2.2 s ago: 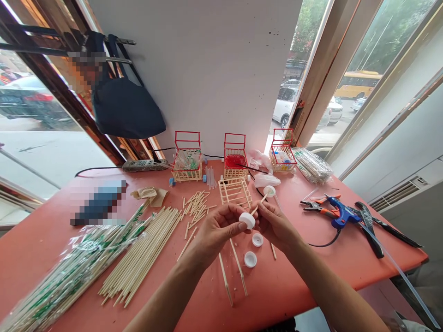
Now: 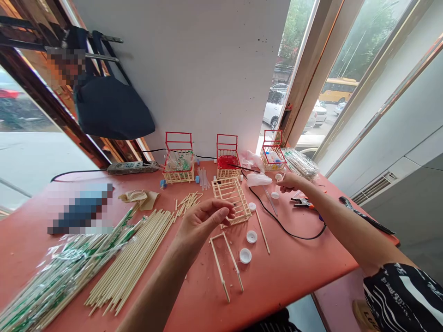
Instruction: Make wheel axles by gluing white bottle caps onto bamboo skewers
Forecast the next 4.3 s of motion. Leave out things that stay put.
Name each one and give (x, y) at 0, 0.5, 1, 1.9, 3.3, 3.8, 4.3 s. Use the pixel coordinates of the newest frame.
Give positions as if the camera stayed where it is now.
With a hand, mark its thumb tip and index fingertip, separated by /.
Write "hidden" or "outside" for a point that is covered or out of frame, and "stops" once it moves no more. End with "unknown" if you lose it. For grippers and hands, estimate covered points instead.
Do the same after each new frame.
long clear plastic straw: (271, 204) (271, 204) (271, 204) (271, 204) (290, 194) (256, 204) (221, 175)
left hand: (232, 207)/(232, 208) (228, 204)/(229, 208) (281, 259)/(289, 241) (225, 252)/(230, 265) (229, 255)/(231, 268) (228, 255)/(231, 266) (221, 253)/(226, 264)
right hand: (274, 187)/(276, 185) (266, 192)/(268, 189) (203, 307)/(212, 299) (273, 220)/(275, 228) (317, 210)/(326, 229) (301, 245)/(313, 259) (220, 179)/(232, 185)

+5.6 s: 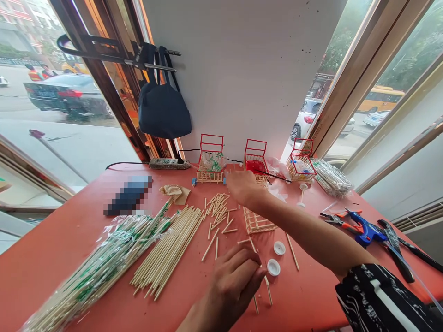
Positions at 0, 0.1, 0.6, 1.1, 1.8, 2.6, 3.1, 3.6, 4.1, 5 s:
bamboo skewer piece: (292, 250) (292, 250) (292, 250) (293, 244) (293, 268) (261, 268) (251, 248) (232, 257) hidden hidden
white bottle cap: (279, 248) (279, 248) (279, 248) (279, 248) (279, 248) (279, 248) (279, 248) (283, 247) (276, 258) (272, 244)
left hand: (261, 266)/(264, 279) (262, 267)/(264, 282) (267, 278)/(271, 291) (236, 246)/(241, 259) (271, 262)/(274, 253) (267, 245)/(269, 251) (250, 246)/(253, 248) (228, 258)/(227, 262) (271, 262)/(274, 251) (272, 252)/(274, 243)
right hand: (220, 194)/(222, 187) (232, 186)/(238, 187) (301, 251)/(304, 258) (297, 251)/(299, 259) (299, 287)/(305, 296) (295, 244)/(294, 250) (282, 256)/(275, 243) (284, 252)/(282, 246) (276, 263)/(271, 248) (269, 243)/(262, 237)

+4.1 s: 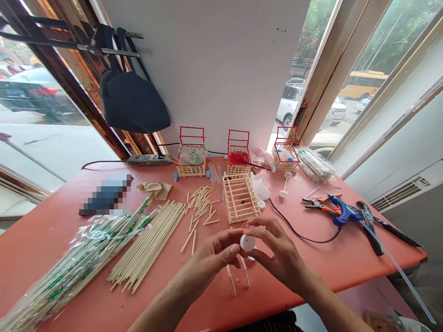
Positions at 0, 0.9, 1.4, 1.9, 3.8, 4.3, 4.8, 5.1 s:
white bottle cap: (247, 243) (243, 230) (248, 241) (250, 241) (240, 224) stops
left hand: (240, 246)/(249, 236) (242, 237)/(248, 229) (250, 246)/(254, 241) (250, 245)/(256, 236) (243, 222)/(241, 230) (243, 223)/(239, 229) (243, 223)/(245, 223) (241, 224)/(250, 218)
right hand: (249, 247)/(244, 234) (241, 229)/(234, 224) (248, 241)/(237, 235) (275, 221)/(261, 226) (247, 220)/(246, 235) (243, 222)/(245, 235) (244, 230)/(240, 230) (245, 230)/(239, 225)

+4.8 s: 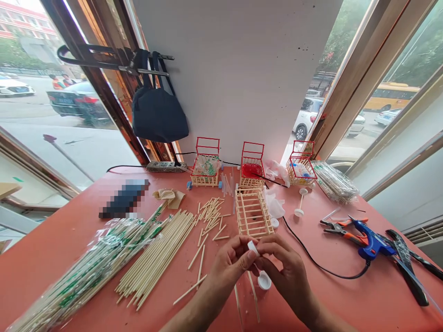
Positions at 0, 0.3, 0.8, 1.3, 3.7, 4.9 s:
white bottle cap: (253, 249) (253, 249) (257, 251) (258, 256) (256, 260) (233, 228)
blue hot glue gun: (373, 242) (373, 242) (373, 242) (373, 242) (375, 248) (286, 232)
left hand: (257, 249)/(258, 246) (255, 250)/(264, 242) (256, 253)/(267, 240) (258, 257)/(271, 243) (260, 267)/(255, 252) (235, 233)/(232, 222)
right hand: (257, 256)/(253, 256) (258, 257)/(253, 250) (262, 256)/(257, 251) (264, 261)/(258, 256) (369, 240)/(368, 241) (284, 246)/(275, 250)

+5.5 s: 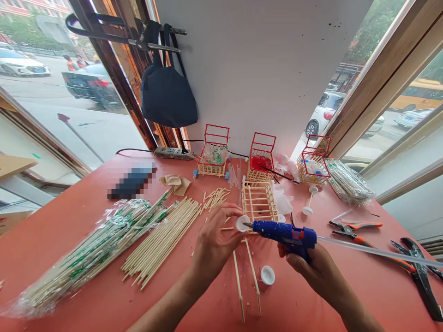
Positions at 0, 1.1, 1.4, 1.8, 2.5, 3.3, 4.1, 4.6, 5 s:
right hand: (284, 250)/(282, 254) (281, 247)/(282, 252) (284, 247)/(283, 253) (284, 248)/(282, 253) (286, 248)/(281, 252) (286, 248)/(288, 259) (287, 249)/(290, 259) (286, 250)/(291, 263) (285, 250)/(292, 263)

